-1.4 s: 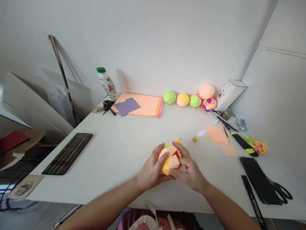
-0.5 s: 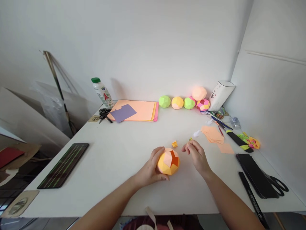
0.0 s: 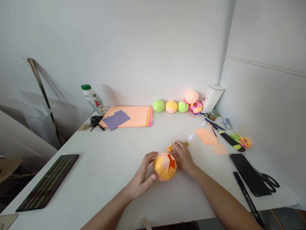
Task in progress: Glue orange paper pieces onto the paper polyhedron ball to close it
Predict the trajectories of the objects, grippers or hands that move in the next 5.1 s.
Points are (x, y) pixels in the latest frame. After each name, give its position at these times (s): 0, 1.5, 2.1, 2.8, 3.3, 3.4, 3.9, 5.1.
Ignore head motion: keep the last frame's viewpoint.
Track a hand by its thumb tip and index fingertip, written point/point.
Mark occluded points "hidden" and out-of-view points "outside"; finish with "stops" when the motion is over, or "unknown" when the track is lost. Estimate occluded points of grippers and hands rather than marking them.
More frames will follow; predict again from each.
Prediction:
small folded orange paper piece: (170, 149) (174, 159) (159, 169) (155, 167) (158, 171) (159, 172) (161, 176) (164, 178)
small translucent glue bottle: (189, 140) (189, 140) (189, 140) (183, 141) (176, 145) (175, 147) (174, 151) (175, 153)
left hand: (155, 175)/(158, 155) (154, 169)/(158, 162) (160, 171)/(161, 183) (157, 166)/(157, 181) (162, 171)/(163, 184) (162, 172)/(163, 184) (164, 175)/(164, 188) (166, 177)/(165, 190)
right hand: (173, 150)/(170, 149) (178, 158)/(175, 163) (188, 144)/(193, 138) (183, 146)/(183, 135) (175, 144)/(176, 144) (173, 147)/(174, 146) (172, 156)/(173, 151) (170, 154)/(176, 152)

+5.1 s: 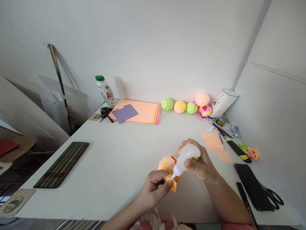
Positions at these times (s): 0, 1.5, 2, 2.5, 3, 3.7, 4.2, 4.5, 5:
small translucent glue bottle: (186, 160) (185, 159) (185, 159) (186, 160) (186, 160) (186, 160) (186, 160) (189, 162) (191, 167)
left hand: (173, 180)/(170, 192) (173, 182)/(170, 194) (173, 182)/(171, 194) (173, 182)/(170, 193) (173, 183)/(171, 194) (173, 184)/(171, 195) (173, 184)/(173, 194) (173, 187)/(177, 193) (173, 187)/(178, 193)
right hand: (183, 161)/(187, 158) (181, 158)/(187, 157) (182, 160)/(189, 159) (183, 164)/(189, 160) (182, 163)/(189, 160) (181, 160)/(190, 159) (181, 160)/(190, 159) (185, 165)/(192, 161) (189, 180)/(192, 168)

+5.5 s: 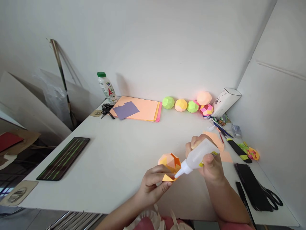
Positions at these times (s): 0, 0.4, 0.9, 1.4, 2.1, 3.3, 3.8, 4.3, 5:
small folded orange paper piece: (168, 178) (160, 161) (159, 160) (161, 160) stops
small translucent glue bottle: (198, 157) (196, 154) (183, 161) (181, 162) (182, 162) (181, 163) (183, 152) (184, 145) (180, 148)
left hand: (171, 183)/(177, 184) (163, 162)/(166, 168) (161, 158)/(159, 172) (161, 158)/(160, 170) (163, 157)/(157, 173) (163, 157)/(158, 171) (162, 157)/(160, 170) (161, 157)/(157, 172) (161, 156)/(156, 172)
right hand: (208, 157)/(199, 153) (203, 156)/(196, 151) (184, 173)/(183, 156) (178, 172)/(180, 157) (177, 168)/(181, 158) (173, 167)/(183, 161) (178, 150)/(186, 151) (185, 138)/(185, 146) (180, 142)/(182, 146)

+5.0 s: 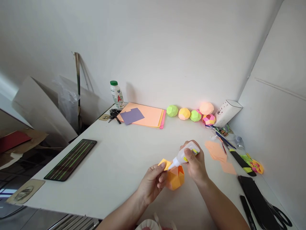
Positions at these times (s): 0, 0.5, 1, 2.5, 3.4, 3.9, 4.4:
small folded orange paper piece: (165, 164) (165, 165) (166, 164) (169, 173) (179, 183) (179, 182) (187, 165)
small translucent glue bottle: (185, 154) (186, 154) (188, 160) (192, 154) stops
left hand: (165, 162)/(160, 179) (165, 162)/(161, 175) (165, 161)/(161, 173) (173, 176)/(173, 186) (170, 181)/(179, 179) (173, 185)/(176, 187) (160, 166)/(163, 165)
right hand: (185, 149)/(186, 153) (184, 150)/(187, 153) (182, 165)/(185, 157) (193, 157)/(196, 160) (185, 184)/(180, 186) (181, 186)/(181, 187) (188, 168)/(185, 170)

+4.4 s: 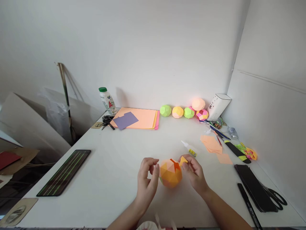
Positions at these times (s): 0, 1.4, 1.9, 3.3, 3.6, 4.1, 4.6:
peach and orange paper polyhedron ball: (171, 173) (174, 174) (176, 174) (176, 178) (175, 177) (177, 179) (177, 180)
small folded orange paper piece: (183, 160) (189, 171) (188, 168) (185, 170) (188, 164) (186, 168) (186, 172)
left hand: (157, 165)/(159, 164) (175, 187)/(168, 156) (179, 192)/(171, 159) (182, 191)/(175, 163) (181, 190)/(173, 162) (182, 195)/(176, 164) (182, 195)/(177, 164)
right hand: (184, 163)/(181, 165) (192, 174)/(189, 173) (193, 168)/(189, 172) (185, 165)/(185, 169) (188, 159)/(192, 169) (186, 163)/(186, 167) (184, 165)/(184, 170)

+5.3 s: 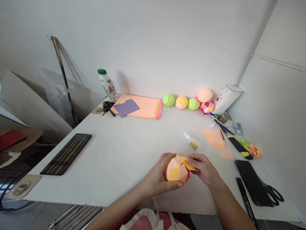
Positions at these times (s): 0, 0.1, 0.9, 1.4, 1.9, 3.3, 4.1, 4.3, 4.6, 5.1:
right hand: (187, 158)/(186, 162) (187, 158)/(185, 162) (187, 158)/(185, 162) (186, 160)/(186, 165) (187, 161)/(188, 168) (187, 165)/(183, 167) (185, 167)/(187, 168) (185, 167)/(186, 169) (184, 168)/(186, 171) (181, 168)/(183, 171)

